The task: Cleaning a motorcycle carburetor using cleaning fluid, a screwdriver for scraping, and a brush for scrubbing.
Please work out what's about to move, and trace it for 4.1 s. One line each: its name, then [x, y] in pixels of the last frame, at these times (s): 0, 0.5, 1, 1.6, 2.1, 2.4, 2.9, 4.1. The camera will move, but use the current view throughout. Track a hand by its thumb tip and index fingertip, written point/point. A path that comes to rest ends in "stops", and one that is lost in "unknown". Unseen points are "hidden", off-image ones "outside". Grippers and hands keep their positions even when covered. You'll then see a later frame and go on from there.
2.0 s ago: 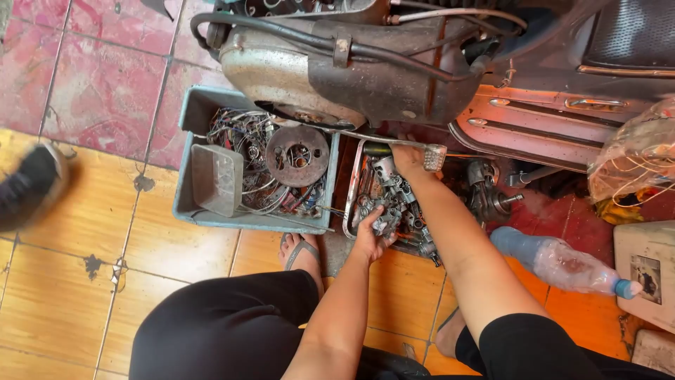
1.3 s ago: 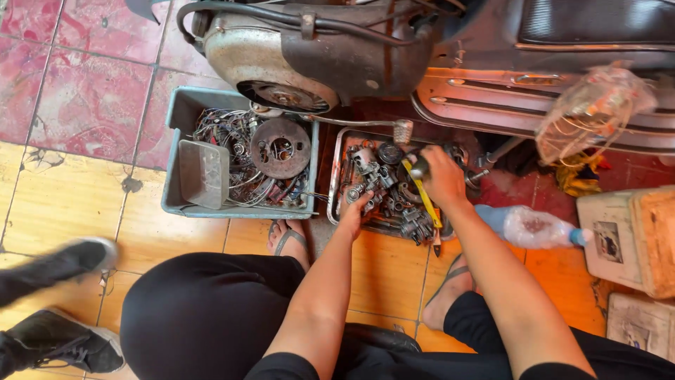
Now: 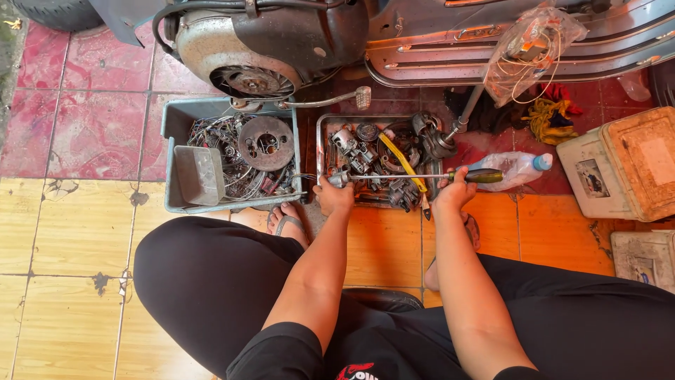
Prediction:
long screwdriver with dark green handle: [429, 176] [428, 174] [428, 174] [428, 174] [428, 175] [427, 174] [427, 175] [430, 157]
right hand: [466, 169]/[465, 176] [466, 167]/[465, 174] [466, 165]/[466, 172] [467, 166]/[465, 173] [467, 166]/[467, 172] [468, 165]/[466, 171] [466, 166]/[466, 173] [455, 133]/[468, 135]

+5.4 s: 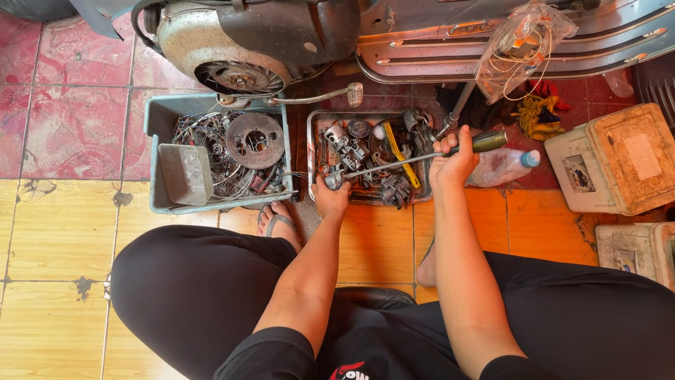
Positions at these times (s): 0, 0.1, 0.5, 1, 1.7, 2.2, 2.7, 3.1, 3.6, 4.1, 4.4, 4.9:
long screwdriver with dark green handle: [426, 156] [428, 157] [423, 151] [427, 157] [430, 157] [431, 153] [421, 145] [416, 140] [414, 149] [411, 146] [413, 146] [416, 149]
right hand: [465, 126]/[463, 143] [465, 126]/[464, 146] [477, 126]/[470, 123] [468, 124]/[470, 132] [484, 120]/[482, 131] [473, 118]/[478, 129] [453, 114]/[476, 105] [448, 114]/[467, 97] [461, 121]/[489, 115] [456, 121]/[480, 105] [455, 118]/[484, 108] [457, 118]/[482, 111]

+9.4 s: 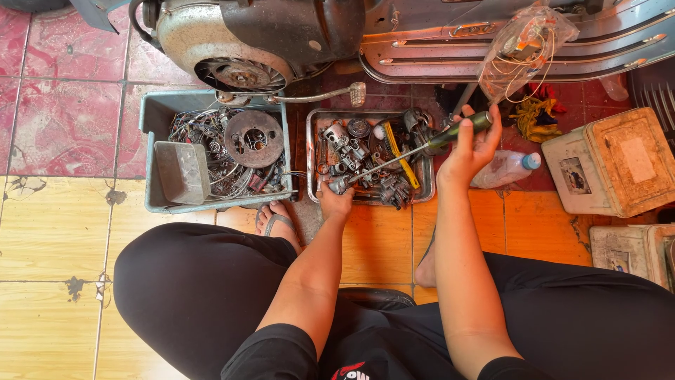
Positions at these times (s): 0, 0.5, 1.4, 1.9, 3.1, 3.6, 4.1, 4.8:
long screwdriver with dark green handle: [421, 148] [421, 147] [420, 146] [421, 145] [387, 171] stops
right hand: [467, 122]/[497, 110] [464, 119]/[497, 112] [457, 119]/[489, 114] [440, 120]/[464, 111] [406, 169]/[415, 176] [358, 184]/[358, 186] [356, 186]/[356, 185] [354, 186]/[357, 181]

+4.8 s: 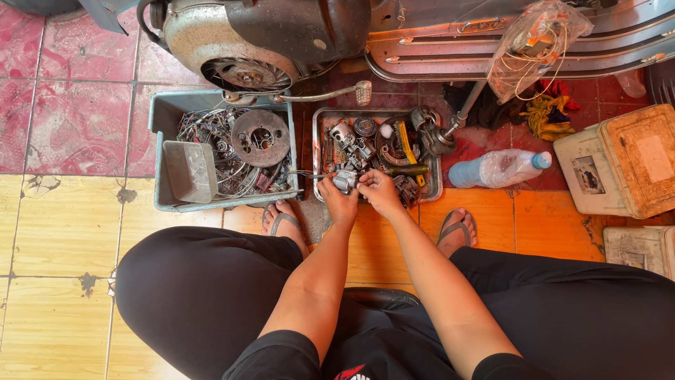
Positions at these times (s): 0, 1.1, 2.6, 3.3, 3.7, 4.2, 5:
right hand: [358, 186]/[361, 180] [360, 182]/[361, 184] [361, 181]/[361, 184] [362, 178]/[362, 188] [360, 186]/[361, 182] [360, 180]/[361, 187] [370, 197]/[370, 193]

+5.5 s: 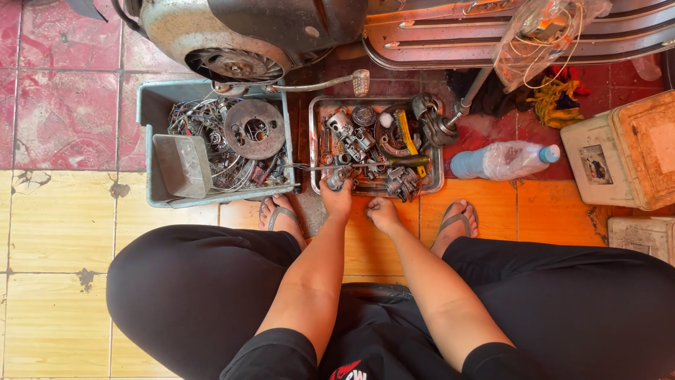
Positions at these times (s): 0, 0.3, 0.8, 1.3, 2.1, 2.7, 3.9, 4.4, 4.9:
small metal carburetor: [337, 177] [338, 178] [335, 180] [337, 182] [360, 180] [350, 173] [350, 181] [353, 177] [347, 175]
small round black cap: hidden hidden hidden hidden hidden [362, 173] [377, 255] stops
left hand: [352, 182]/[334, 178] [351, 182]/[334, 178] [341, 184]/[330, 183] [349, 184]/[333, 180] [355, 173]/[353, 170] [355, 179]/[343, 162] [355, 187]/[345, 170] stops
right hand: [368, 212]/[369, 207] [368, 211]/[369, 207] [363, 188]/[367, 187] [364, 209]/[365, 207] [377, 165]/[376, 160] [353, 183]/[356, 168] [376, 180]/[377, 178] [444, 175]/[463, 188] [493, 155]/[512, 162]

